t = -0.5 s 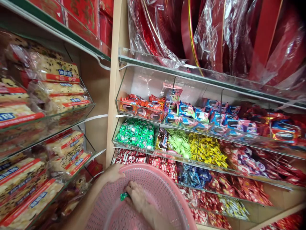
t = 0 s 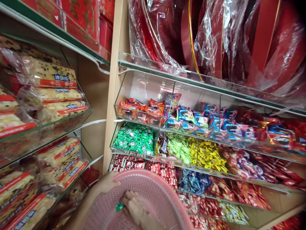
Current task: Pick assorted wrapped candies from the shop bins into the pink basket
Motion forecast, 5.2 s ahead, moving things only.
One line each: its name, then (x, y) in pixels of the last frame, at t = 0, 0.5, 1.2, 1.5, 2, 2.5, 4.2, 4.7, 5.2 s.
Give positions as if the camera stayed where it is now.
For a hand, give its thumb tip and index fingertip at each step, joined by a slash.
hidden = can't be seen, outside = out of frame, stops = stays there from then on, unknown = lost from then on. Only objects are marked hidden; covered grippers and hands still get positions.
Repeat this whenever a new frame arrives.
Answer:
pink plastic basket: (137, 206) (136, 203) (137, 209) (134, 219) (137, 226) (136, 226) (135, 216) (134, 218) (134, 220)
green wrapped candy: hidden hidden hidden hidden hidden (131, 205) (129, 212) stops
right hand: (123, 210)/(121, 206) (141, 142)/(137, 140) (146, 135)/(142, 132) (138, 151)/(133, 145) (134, 200)/(129, 195) (132, 211)/(132, 203) (179, 220)/(177, 203) unknown

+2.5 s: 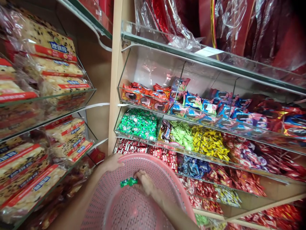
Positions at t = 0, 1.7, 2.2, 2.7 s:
pink plastic basket: (138, 197) (136, 190) (136, 192) (136, 193)
right hand: (134, 186)/(134, 180) (176, 196)/(176, 182) unknown

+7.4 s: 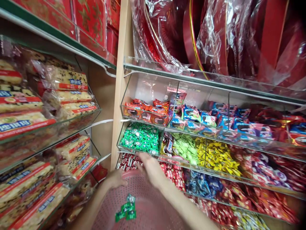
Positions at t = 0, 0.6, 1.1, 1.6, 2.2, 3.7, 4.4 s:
pink plastic basket: (139, 206) (139, 209) (137, 227) outside outside stops
green wrapped candy: hidden hidden (146, 140) (137, 198) (131, 197) (135, 196) (133, 199)
left hand: (125, 184)/(125, 182) (122, 182)/(120, 180) (126, 182)/(123, 179) (129, 182)/(125, 178) (129, 182)/(123, 178) (131, 179)/(127, 176) (131, 180)/(127, 176)
right hand: (139, 163)/(135, 158) (146, 145)/(144, 141) (144, 142)/(142, 138) (138, 201)/(134, 198) (133, 195)/(132, 193) (137, 194)/(135, 195) (134, 200)/(134, 198)

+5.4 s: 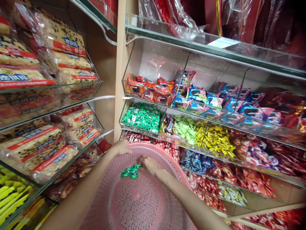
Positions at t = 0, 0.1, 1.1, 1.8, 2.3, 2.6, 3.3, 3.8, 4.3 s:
pink plastic basket: (137, 192) (137, 192) (139, 181) (139, 173) (137, 184) (138, 185) (136, 177) (137, 181) (136, 183)
green wrapped candy: hidden hidden hidden (137, 119) (134, 161) (135, 166) (130, 164) (130, 164) hidden
green wrapped candy: hidden hidden hidden hidden hidden hidden (133, 118) (134, 115) (131, 159)
left hand: (132, 153)/(129, 150) (132, 153)/(129, 150) (129, 153)/(127, 150) (127, 152)/(124, 151) (129, 153)/(127, 150) (130, 153)/(127, 151) (126, 153)/(123, 152) (125, 152)/(123, 151) (127, 152)/(125, 150)
right hand: (140, 170)/(139, 167) (136, 169)/(136, 165) (133, 140)/(133, 141) (137, 120)/(138, 123) (135, 159)/(137, 163) (135, 164)/(135, 166) (135, 122)/(133, 120) (135, 120)/(133, 118) (131, 155)/(130, 154)

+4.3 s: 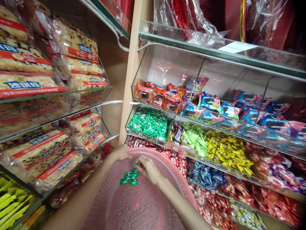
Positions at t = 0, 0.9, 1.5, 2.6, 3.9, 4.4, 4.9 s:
pink plastic basket: (140, 194) (142, 190) (143, 188) (140, 194) (148, 177) (146, 183) (143, 190)
green wrapped candy: (136, 167) (139, 173) (139, 173) hidden hidden hidden hidden
green wrapped candy: hidden hidden (149, 125) (136, 170) (140, 172) (140, 172) hidden
green wrapped candy: hidden hidden hidden hidden hidden (160, 117) (141, 165)
right hand: (136, 163)/(135, 162) (140, 151)/(139, 150) (154, 129)/(148, 129) (137, 173)/(134, 169) (159, 123)/(157, 123) (162, 119)/(160, 120) (145, 163)/(144, 167)

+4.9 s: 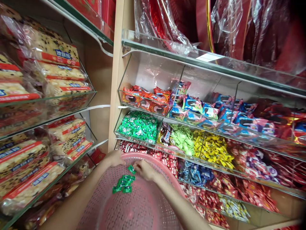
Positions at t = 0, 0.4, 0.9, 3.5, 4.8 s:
green wrapped candy: (131, 170) (132, 180) (131, 179) hidden hidden
right hand: (136, 168)/(135, 172) (137, 185)/(135, 186) (139, 190)/(139, 185) (134, 175)/(131, 171) (143, 140)/(143, 140)

